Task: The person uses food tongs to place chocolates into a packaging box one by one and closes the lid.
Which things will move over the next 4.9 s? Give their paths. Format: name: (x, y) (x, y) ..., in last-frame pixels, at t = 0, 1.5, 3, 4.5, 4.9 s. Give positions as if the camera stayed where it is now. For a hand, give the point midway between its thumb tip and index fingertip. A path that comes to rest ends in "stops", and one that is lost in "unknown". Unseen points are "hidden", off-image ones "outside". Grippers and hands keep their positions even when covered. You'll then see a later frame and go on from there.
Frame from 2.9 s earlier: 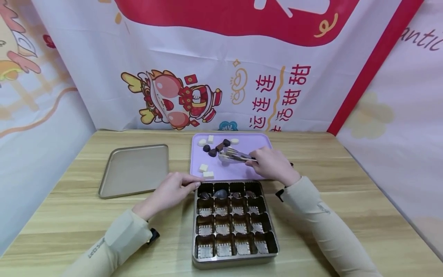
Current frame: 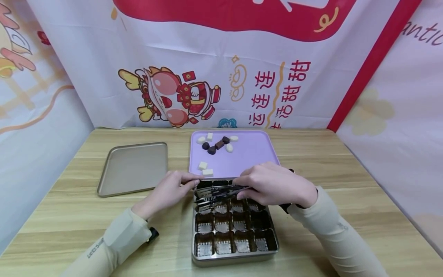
metal food tongs: (227, 192) (230, 160) (231, 163) (241, 159) (242, 179)
rectangular white chocolate: (208, 172) (208, 172) (213, 165) (219, 159) (220, 172)
right hand: (239, 194) (236, 165) (238, 168) (252, 164) (257, 181)

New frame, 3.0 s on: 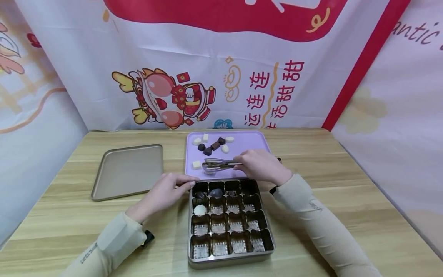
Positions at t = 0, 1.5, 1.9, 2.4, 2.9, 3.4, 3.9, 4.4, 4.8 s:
metal food tongs: (227, 164) (237, 159) (237, 179) (239, 191) (239, 191) (249, 157) (246, 147) (239, 147) (238, 146)
rectangular white chocolate: (208, 166) (215, 159) (215, 173) (216, 191) (217, 210) stops
right hand: (234, 169) (247, 164) (253, 181) (253, 193) (250, 194) (252, 161) (249, 152) (241, 154) (241, 154)

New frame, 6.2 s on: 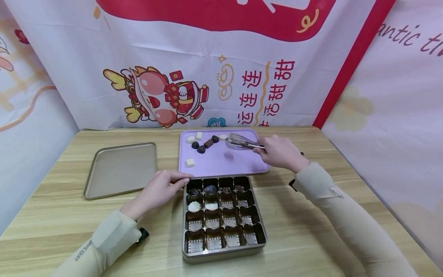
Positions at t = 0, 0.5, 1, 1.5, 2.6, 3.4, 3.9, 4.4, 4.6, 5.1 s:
metal food tongs: (251, 145) (252, 153) (259, 163) (257, 179) (256, 193) (230, 155) (205, 150) (203, 153) (203, 153) (210, 152)
oval white chocolate: (232, 142) (230, 148) (233, 159) (224, 179) (226, 200) (227, 204) stops
square white chocolate: (190, 162) (190, 162) (190, 162) (190, 162) (190, 162) (190, 162) (190, 162) (190, 162) (190, 161) (201, 160)
right hand: (253, 150) (256, 158) (261, 169) (262, 183) (261, 195) (234, 158) (209, 151) (208, 155) (209, 156) (216, 155)

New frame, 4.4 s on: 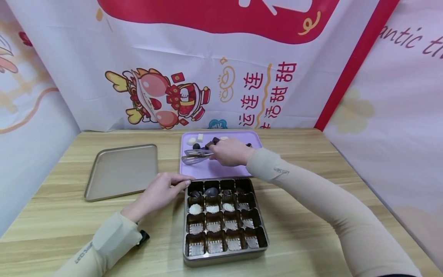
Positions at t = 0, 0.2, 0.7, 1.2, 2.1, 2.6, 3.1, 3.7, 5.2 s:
metal food tongs: (204, 155) (204, 155) (211, 154) (215, 156) (224, 150) (220, 158) (227, 157) (250, 163) (273, 195)
square white chocolate: (191, 162) (191, 162) (202, 162) (202, 162) (202, 162) (205, 158) (210, 154) (227, 159) (245, 199)
right hand: (209, 157) (210, 158) (217, 157) (222, 158) (228, 156) (224, 163) (231, 163) (256, 172) (280, 200)

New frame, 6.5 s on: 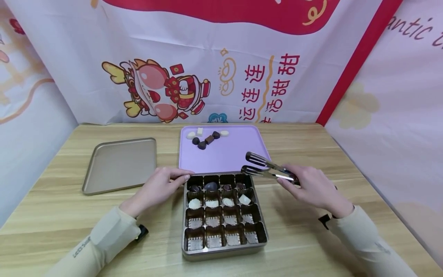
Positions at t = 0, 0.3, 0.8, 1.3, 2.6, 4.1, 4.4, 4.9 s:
metal food tongs: (273, 170) (268, 160) (233, 146) (217, 146) (214, 147) (228, 153) (229, 160) (225, 176)
dark heart-like chocolate: (201, 145) (201, 145) (201, 145) (201, 145) (199, 147) (206, 147) (202, 154) (198, 171)
right hand: (275, 176) (268, 164) (237, 151) (222, 151) (219, 153) (235, 161) (235, 169) (232, 182)

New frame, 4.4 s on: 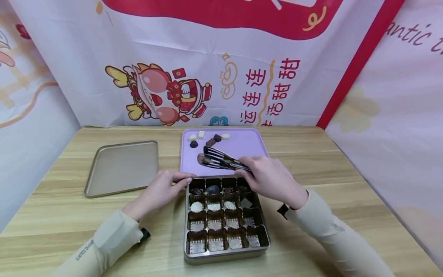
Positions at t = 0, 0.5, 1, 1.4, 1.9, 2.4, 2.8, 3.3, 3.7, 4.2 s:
metal food tongs: (230, 163) (227, 178) (226, 201) (225, 208) (226, 207) (232, 154) (215, 139) (208, 142) (207, 142) (213, 140)
dark heart-like chocolate: (204, 157) (200, 174) (198, 202) (197, 215) (197, 225) stops
right hand: (237, 172) (234, 185) (236, 204) (235, 212) (232, 206) (235, 158) (219, 145) (211, 146) (211, 147) (217, 147)

